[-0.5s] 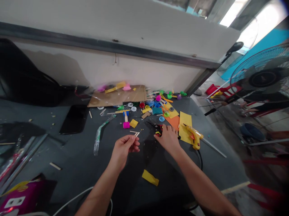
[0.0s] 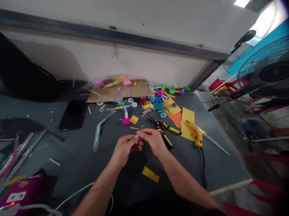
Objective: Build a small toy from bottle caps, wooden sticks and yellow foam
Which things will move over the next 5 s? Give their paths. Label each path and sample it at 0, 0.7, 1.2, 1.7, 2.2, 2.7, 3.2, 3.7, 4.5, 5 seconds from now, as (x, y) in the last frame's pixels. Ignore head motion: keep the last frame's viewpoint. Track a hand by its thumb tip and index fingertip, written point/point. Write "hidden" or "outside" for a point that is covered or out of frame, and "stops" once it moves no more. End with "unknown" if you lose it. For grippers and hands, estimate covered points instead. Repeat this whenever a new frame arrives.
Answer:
black, yellow and red snips: (161, 126) (161, 126) (161, 126) (161, 126) (161, 126) (161, 126) (161, 126) (161, 126) (161, 126) (163, 133)
short wooden stick: (137, 134) (143, 137) (143, 137) (143, 137) (141, 136) (142, 137) (142, 136) (142, 137) (136, 134) (134, 136)
short wooden stick: (138, 134) (143, 137) (143, 137) (143, 137) (142, 136) (143, 137) (142, 136) (143, 137) (137, 134) (135, 135)
left hand: (141, 136)/(142, 139) (144, 140)/(145, 142) (144, 141)/(146, 142) (145, 140)/(145, 143) (143, 140)/(143, 145) (143, 140)/(145, 141) (142, 140)/(143, 143) (143, 141)/(144, 144) (139, 137)/(140, 132) (137, 136)/(137, 134)
right hand: (138, 133)/(137, 132) (143, 132)/(144, 132) (143, 132)/(144, 132) (143, 132)/(144, 132) (144, 132)/(144, 132) (146, 131)/(146, 131) (145, 132)/(145, 132) (144, 132)/(144, 132) (149, 134)/(153, 123) (165, 141)/(166, 131)

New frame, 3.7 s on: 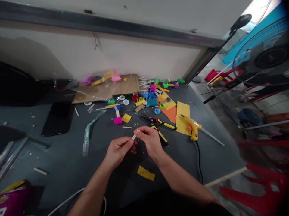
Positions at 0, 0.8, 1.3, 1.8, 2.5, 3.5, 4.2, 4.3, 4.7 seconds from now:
black, yellow and red snips: (156, 122) (156, 122) (157, 130) (147, 147) (147, 149) (147, 152) (151, 144) (150, 146) (146, 150)
short wooden stick: (134, 137) (127, 134) (125, 136) hidden hidden hidden (125, 139) stops
short wooden stick: (135, 137) (128, 134) (126, 136) hidden hidden hidden (126, 139) stops
left hand: (134, 141)/(136, 144) (131, 137)/(132, 132) (127, 137)/(128, 135) (126, 139)/(128, 140) (123, 140)/(127, 142) (123, 142)/(130, 144) (126, 140)/(131, 139) (126, 140)/(130, 140) (125, 141)/(130, 142)
right hand: (135, 132)/(135, 131) (141, 133)/(146, 120) (159, 138)/(161, 128) (152, 156)/(147, 139) (151, 160)/(146, 146) (151, 162)/(148, 150) (153, 155)/(151, 143) (153, 157)/(151, 144) (150, 161)/(146, 144)

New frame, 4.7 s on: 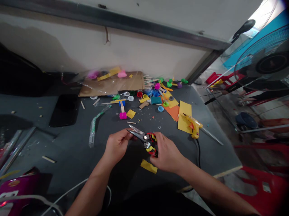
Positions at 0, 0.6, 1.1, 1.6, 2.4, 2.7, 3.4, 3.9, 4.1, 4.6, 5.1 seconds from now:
black, yellow and red snips: (150, 144) (154, 136) (159, 120) stops
short wooden stick: (132, 131) (132, 131) (128, 124) (127, 122) (122, 109) (121, 110) (120, 109) (121, 109) (121, 110) (121, 110) (121, 108)
short wooden stick: (133, 131) (133, 131) (129, 124) (127, 122) (122, 109) (122, 110) (121, 109) (122, 109) (122, 110) (122, 110) (122, 107)
left hand: (131, 134)/(136, 136) (132, 132)/(136, 134) (131, 127)/(132, 123) (129, 124)/(125, 117) (124, 124)/(123, 117) (123, 123)/(122, 117) (118, 113)/(120, 109) (118, 116)/(122, 107) (118, 116)/(122, 108) (118, 117)/(121, 108) (116, 115)/(114, 107)
right hand: (154, 154)/(151, 138) (155, 144)/(152, 132) (148, 123)/(145, 118) (127, 118)/(126, 118) (122, 108)/(120, 108) (121, 109)/(120, 109) (122, 110)/(120, 109) (122, 110)/(120, 111) (122, 110)/(120, 110) (122, 111)/(120, 111) (123, 107)/(122, 106)

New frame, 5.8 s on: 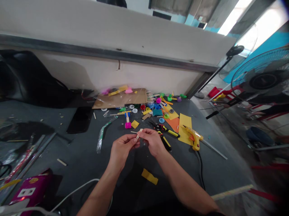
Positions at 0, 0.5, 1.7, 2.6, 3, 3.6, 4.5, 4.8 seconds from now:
black, yellow and red snips: (161, 130) (161, 130) (158, 155) (151, 162) (148, 164) (150, 165) (148, 160) (148, 160)
short wooden stick: (139, 134) (140, 138) (132, 136) (132, 137) (129, 135) (130, 135) stops
short wooden stick: (140, 134) (141, 138) (133, 137) (133, 139) (131, 140) stops
left hand: (138, 139)/(137, 136) (142, 142)/(142, 142) (130, 139)/(133, 145) (131, 140)/(131, 145) (126, 140)/(126, 148) (128, 140)/(128, 147) (129, 139)/(130, 143) (130, 139)/(131, 143)
right hand: (138, 133)/(139, 135) (139, 138)/(142, 140) (161, 169)/(158, 163) (153, 177)/(148, 169) (151, 180)/(148, 173) (153, 180)/(147, 172) (152, 175)/(149, 160) (152, 174)/(149, 161)

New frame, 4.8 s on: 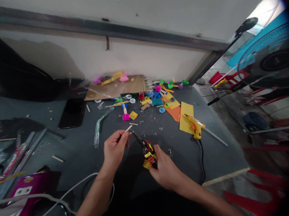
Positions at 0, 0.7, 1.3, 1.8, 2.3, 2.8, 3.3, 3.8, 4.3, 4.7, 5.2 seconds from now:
black, yellow and red snips: (149, 152) (148, 151) (149, 152) (155, 142) (150, 147) (148, 148) (147, 151) (147, 151) (147, 147) stops
left hand: (127, 133)/(129, 137) (127, 132)/(129, 137) (129, 131)/(131, 136) (128, 129)/(129, 126) (131, 131)/(133, 138) (130, 134)/(131, 141) (132, 135)/(132, 142) (135, 134)/(134, 141) (134, 135)/(133, 141) (133, 135)/(132, 143) (136, 135)/(137, 140)
right hand: (153, 166)/(150, 154) (151, 164)/(150, 151) (151, 164)/(151, 155) (158, 154)/(157, 144) (154, 159)/(152, 147) (151, 161)/(149, 144) (149, 164)/(147, 152) (148, 165)/(149, 155) (151, 161)/(147, 145) (150, 159)/(146, 140) (149, 160)/(147, 148)

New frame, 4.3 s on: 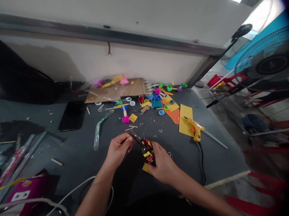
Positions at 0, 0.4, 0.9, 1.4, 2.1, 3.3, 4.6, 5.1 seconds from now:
black, yellow and red snips: (147, 150) (147, 149) (147, 150) (149, 146) (148, 150) (140, 145) stops
short wooden stick: (132, 138) (132, 138) (135, 138) (134, 136) (128, 141) (126, 131) hidden hidden
left hand: (133, 137)/(133, 144) (133, 138)/(132, 146) (136, 138)/(137, 143) (135, 135)/(136, 141) (131, 140)/(132, 144) (129, 130)/(129, 133) (126, 132)/(128, 136) (125, 132)/(129, 135)
right hand: (151, 164)/(147, 148) (150, 162)/(146, 143) (149, 163)/(147, 151) (152, 157)/(150, 143) (152, 164)/(146, 144) (141, 156)/(142, 144) (143, 153)/(143, 142) (142, 156)/(143, 145)

